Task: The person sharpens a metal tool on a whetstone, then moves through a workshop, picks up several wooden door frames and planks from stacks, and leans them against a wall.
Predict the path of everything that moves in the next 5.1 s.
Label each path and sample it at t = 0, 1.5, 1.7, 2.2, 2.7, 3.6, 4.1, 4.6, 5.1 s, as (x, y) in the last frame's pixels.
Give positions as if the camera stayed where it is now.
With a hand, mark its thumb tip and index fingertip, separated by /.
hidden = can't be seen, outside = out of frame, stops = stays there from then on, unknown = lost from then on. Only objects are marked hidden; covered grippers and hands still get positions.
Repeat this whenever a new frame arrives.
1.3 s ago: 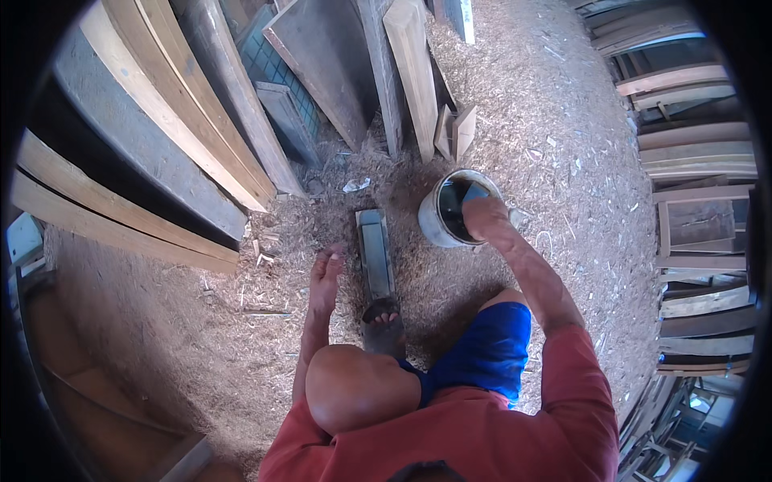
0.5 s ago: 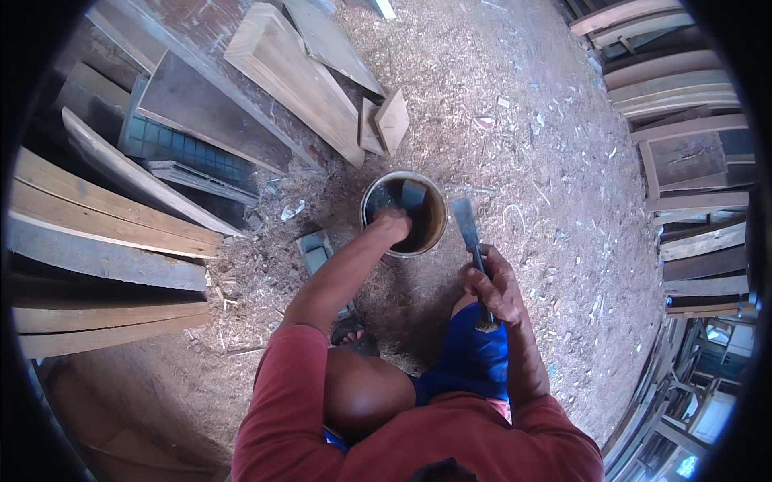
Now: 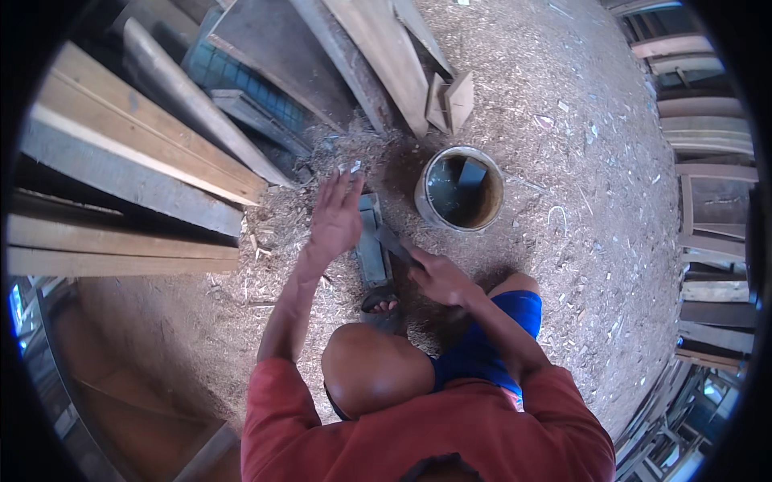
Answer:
black-handled metal chisel: (408, 258) (381, 247) (384, 258) (383, 235) (381, 263) (367, 274) (368, 274) (371, 273) (381, 291)
left hand: (356, 208)/(359, 179) (369, 241)/(376, 239) (348, 245)/(354, 239) (343, 228)/(344, 222) (337, 249)/(333, 240) (343, 248)/(344, 232) (347, 246)/(350, 232) (347, 247)/(350, 233) (352, 252)/(345, 233)
right hand: (415, 268)/(408, 235) (390, 264)/(399, 250) (394, 275)/(400, 255) (391, 240)/(388, 217) (391, 270)/(382, 246) (371, 281)/(366, 284) (372, 279)/(365, 282) (373, 279)/(368, 285) (378, 291)/(375, 294)

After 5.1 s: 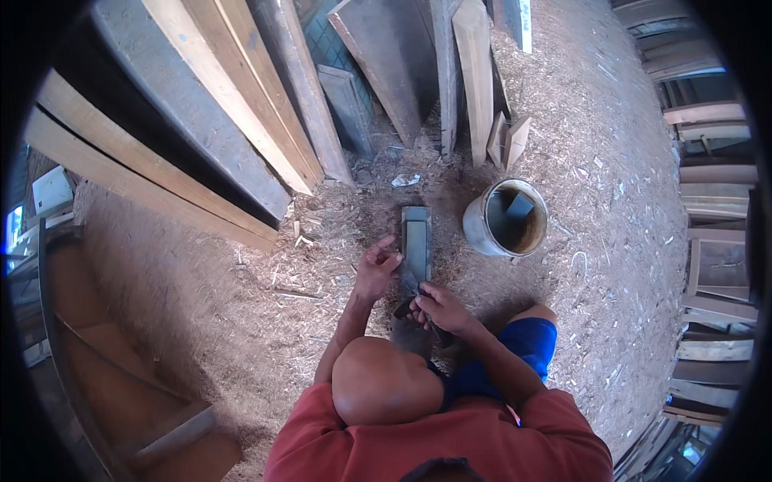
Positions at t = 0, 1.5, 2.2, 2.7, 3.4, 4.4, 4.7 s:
black-handled metal chisel: (421, 299) (387, 265) (374, 268) (379, 251) (335, 297) (189, 363) (191, 401)
white water bucket: (505, 218) (506, 217) (470, 178) (470, 178) (469, 183) stops
left hand: (398, 257)/(393, 239) (386, 249)/(397, 245) (378, 254)/(385, 249) (383, 232)/(390, 229) (324, 281)/(333, 269) (162, 346)/(166, 336) (156, 368)/(161, 357)
right hand: (419, 298)/(413, 301) (528, 241)/(525, 242) (493, 201)/(490, 201) (492, 204)/(506, 212) (479, 196)/(486, 202) (482, 197)/(487, 180) (450, 265)/(456, 256)

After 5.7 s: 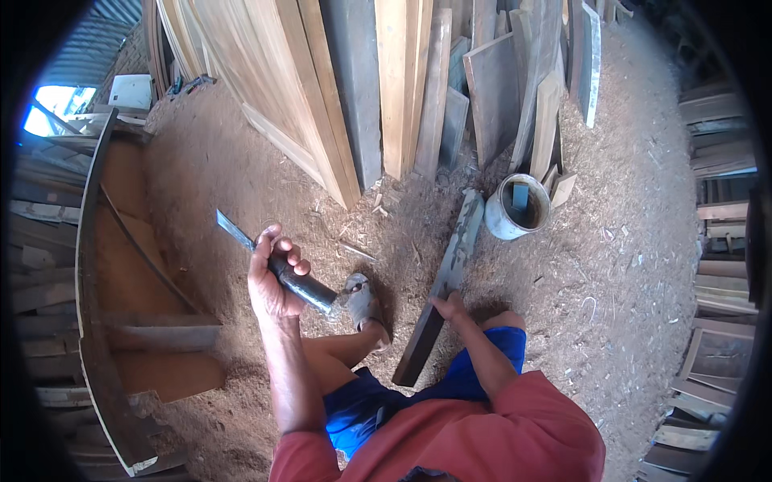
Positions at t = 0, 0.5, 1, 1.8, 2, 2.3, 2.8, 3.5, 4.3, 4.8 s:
black-handled metal chisel: (279, 265) (242, 272) (275, 248) (296, 235) (294, 234) (292, 235) (314, 217) (307, 229) (318, 216) (319, 219)
long wooden holder with whetstone: (444, 284) (414, 233) (469, 116) (442, 86) (435, 89) (433, 92) (430, 97) (426, 98) (431, 93) (428, 106)
left hand: (260, 239)/(276, 229) (223, 247)/(233, 238) (259, 221)/(271, 213) (284, 210)/(298, 205) (282, 209)/(296, 203) (278, 211)/(291, 204) (303, 188)/(316, 182) (297, 204)/(312, 198) (311, 193)/(325, 189) (307, 192)/(321, 185)
right hand: (430, 299)/(440, 293) (449, 206)/(429, 215) (484, 154)/(475, 161) (449, 92)/(467, 87) (446, 100)/(460, 95) (452, 108)/(462, 102) (459, 260)/(461, 258) (447, 111)/(467, 102) (442, 102)/(456, 100) (491, 281)/(499, 275)

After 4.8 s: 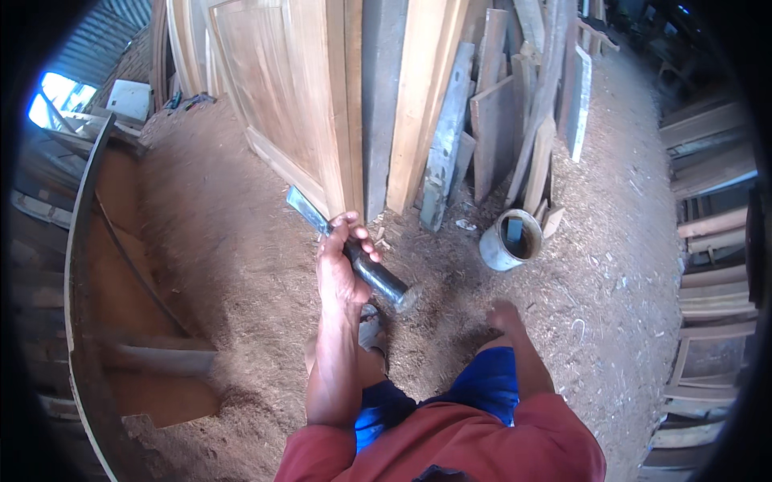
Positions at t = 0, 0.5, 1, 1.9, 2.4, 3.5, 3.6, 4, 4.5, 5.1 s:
black-handled metal chisel: (350, 248) (397, 274) (441, 270) (402, 260) (446, 185) (304, 224) (300, 218) (303, 193) (182, 106) (192, 113)
left hand: (340, 222)/(351, 216) (394, 237)/(406, 234) (436, 264)/(448, 264) (397, 247)/(422, 257) (145, 187)/(162, 181) (225, 429)/(258, 430) (197, 406)/(231, 407) (141, 341)/(157, 338) (151, 298)/(169, 302) (112, 207)/(124, 207)
right hand: (488, 308)/(494, 302) (533, 351)/(519, 358) (507, 354)/(504, 350) (453, 353)/(457, 318) (469, 256)/(477, 256) (332, 249)/(341, 251) (325, 241)/(334, 241) (317, 210)/(333, 216) (197, 129)/(206, 129) (202, 126)/(209, 128)

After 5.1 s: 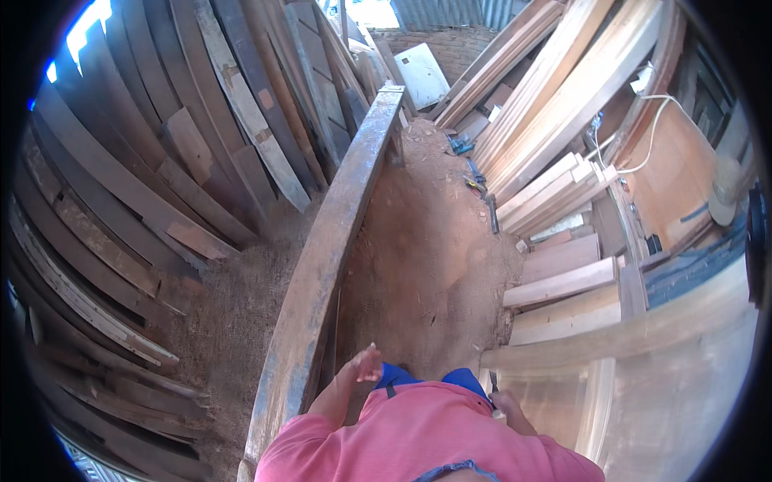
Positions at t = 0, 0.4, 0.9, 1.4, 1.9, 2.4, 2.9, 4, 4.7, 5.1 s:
black-handled metal chisel: (495, 389) (490, 325) (470, 195) (402, 139) (361, 148) (361, 159) (358, 143) stops
wide wooden board with diagonal grooves: (321, 82) (321, 82) (321, 82) (321, 82) (321, 82) (321, 82) (321, 82) (321, 82) (295, 67) (301, 64)
left hand: (371, 345)/(381, 355) (377, 288)/(384, 293) (376, 298)/(382, 303) (407, 157)/(412, 162) (361, 171)/(357, 173) (358, 181)/(351, 185) (372, 133)/(359, 135) (315, 44)/(299, 41) (302, 45)/(288, 52) (306, 44)/(293, 49)
right hand: (487, 396)/(489, 401) (489, 336)/(492, 341) (464, 217)/(467, 220) (409, 170)/(410, 166) (482, 194)/(484, 198) (475, 135)/(476, 138) (455, 144)/(458, 148) (421, 98)/(421, 100) (419, 94)/(419, 97) (379, 71)/(380, 74)

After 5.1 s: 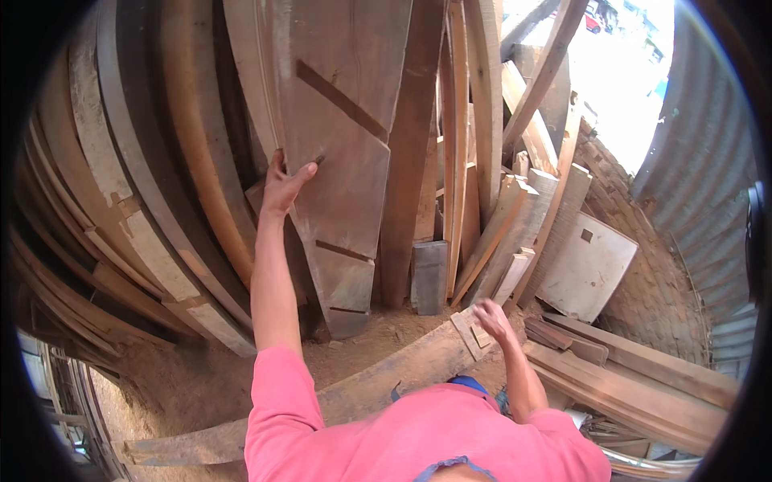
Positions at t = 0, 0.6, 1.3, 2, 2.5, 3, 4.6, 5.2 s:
wide wooden board with diagonal grooves: (340, 163) (243, 221) (225, 258) (179, 327) (257, 232) (375, 194) (635, 206) (623, 195)
left hand: (312, 167)/(295, 148) (260, 319)/(243, 280) (251, 348)/(255, 321) (227, 380)/(232, 346) (253, 368)/(258, 319) (342, 368)/(329, 282) (644, 232)/(624, 211) (585, 236)/(578, 230)
right hand: (475, 308)/(477, 303) (355, 291)/(359, 227) (303, 348)/(313, 274) (261, 396)/(250, 334) (328, 404)/(333, 309) (666, 391)/(682, 277) (730, 283)/(731, 254) (672, 236)/(668, 226)

